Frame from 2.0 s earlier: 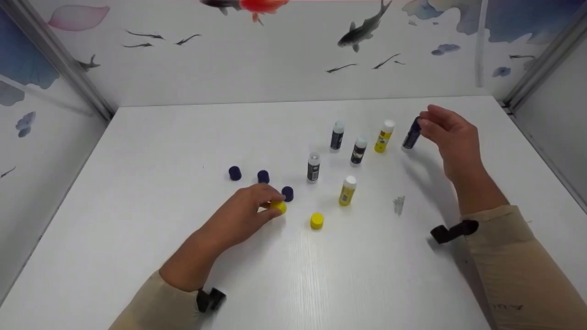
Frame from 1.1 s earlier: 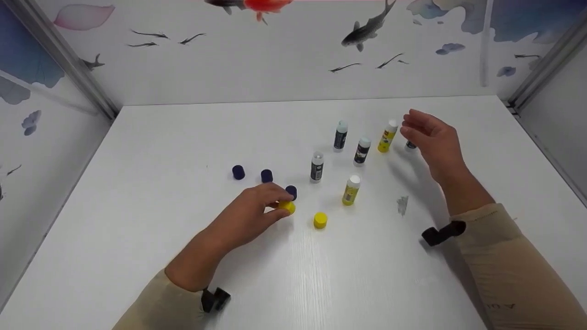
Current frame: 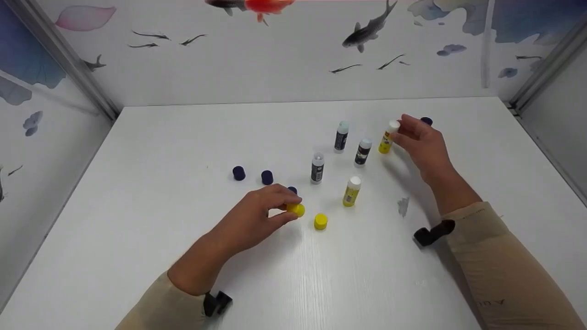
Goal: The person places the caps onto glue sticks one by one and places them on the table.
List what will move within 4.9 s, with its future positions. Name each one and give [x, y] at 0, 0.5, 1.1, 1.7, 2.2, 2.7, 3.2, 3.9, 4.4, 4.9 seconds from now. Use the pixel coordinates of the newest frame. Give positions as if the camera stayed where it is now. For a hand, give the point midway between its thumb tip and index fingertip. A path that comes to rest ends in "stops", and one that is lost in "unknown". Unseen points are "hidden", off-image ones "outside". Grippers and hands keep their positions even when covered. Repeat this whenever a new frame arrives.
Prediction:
yellow cap: [296, 210] [300, 211] [306, 214] [310, 215] [312, 214] [314, 213] [314, 210] [314, 205] [318, 201] [322, 193]
yellow glue stick: [389, 138] [389, 138] [389, 137] [389, 137] [388, 138] [388, 138] [389, 140] [395, 146] [399, 151] [396, 159]
left hand: [304, 212] [307, 213] [313, 217] [316, 219] [318, 219] [319, 218] [319, 215] [319, 208] [323, 204] [326, 196]
right hand: [397, 127] [396, 128] [392, 133] [390, 134] [390, 135] [390, 137] [390, 138] [396, 144] [398, 149] [395, 158]

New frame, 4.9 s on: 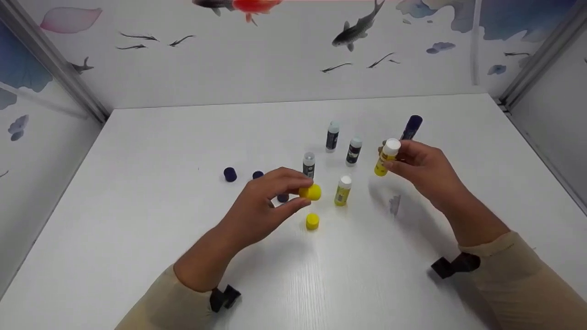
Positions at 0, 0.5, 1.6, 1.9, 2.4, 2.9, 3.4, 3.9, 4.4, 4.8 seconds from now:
yellow cap: [312, 192] [319, 186] [323, 189] [325, 190] [329, 193] [333, 197] [335, 201] [336, 205] stops
yellow glue stick: [386, 158] [379, 167] [368, 188] [367, 192] [361, 201] [359, 208] [360, 211] [360, 213] [363, 212] [365, 212]
left hand: [316, 196] [324, 189] [327, 192] [328, 192] [332, 198] [335, 201] [337, 205] [340, 208] stops
right hand: [385, 156] [376, 168] [364, 189] [363, 194] [357, 204] [353, 210] [351, 214] stops

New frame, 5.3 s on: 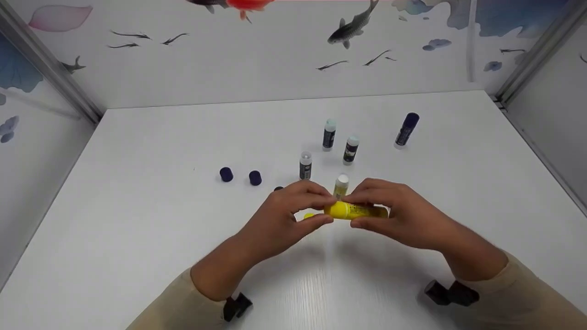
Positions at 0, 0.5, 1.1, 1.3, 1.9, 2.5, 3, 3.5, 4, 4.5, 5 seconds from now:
yellow cap: [337, 210] [339, 211] [341, 213] [342, 213] [343, 213] [346, 209] [350, 200] [356, 185] [380, 149] [398, 132] [418, 114]
yellow glue stick: [362, 212] [364, 212] [365, 213] [366, 214] [367, 214] [370, 209] [375, 202] [381, 191] [397, 161] [408, 150] [421, 136]
right hand: [348, 216] [348, 217] [350, 218] [349, 218] [350, 218] [356, 214] [362, 207] [369, 194] [389, 161] [404, 145] [417, 128]

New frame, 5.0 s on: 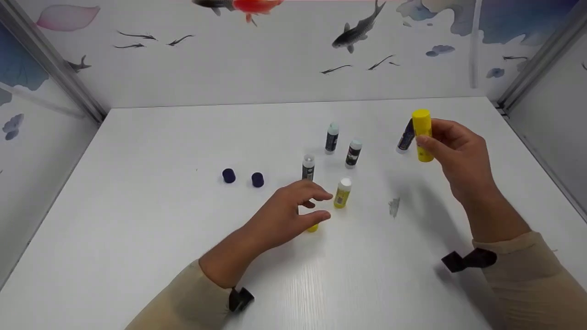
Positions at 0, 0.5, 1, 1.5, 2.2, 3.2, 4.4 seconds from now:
yellow cap: [421, 119] [438, 109] [450, 108] [449, 111] [436, 120] [430, 124] [426, 125]
yellow glue stick: [424, 141] [435, 132] [442, 128] [437, 130] [424, 136] [419, 139] [416, 140]
left hand: [335, 209] [331, 211] [328, 214] [325, 218] [323, 216] [325, 220] [323, 225]
right hand: [420, 133] [434, 122] [444, 118] [441, 121] [430, 128] [425, 132] [418, 134]

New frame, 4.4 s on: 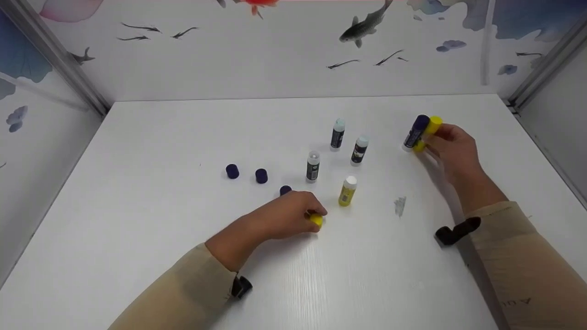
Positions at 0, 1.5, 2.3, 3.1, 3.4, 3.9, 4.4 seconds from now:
right hand: [426, 132] [440, 129] [440, 137] [421, 142] [411, 146] [393, 152] [376, 163]

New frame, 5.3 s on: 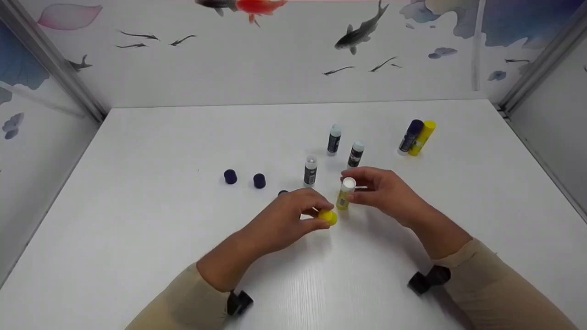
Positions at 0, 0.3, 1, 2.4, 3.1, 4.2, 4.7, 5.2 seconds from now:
yellow cap: [327, 217] [329, 216] [330, 212] [331, 207] [327, 195] [330, 198] [333, 202] [333, 203]
yellow glue stick: [346, 193] [346, 193] [346, 193] [348, 193] [351, 196] [353, 210] [353, 214] [354, 214]
left hand: [335, 220] [337, 219] [337, 215] [337, 211] [332, 199] [334, 201] [336, 205] [338, 206]
right hand: [348, 187] [344, 191] [345, 193] [348, 193] [349, 196] [346, 210] stops

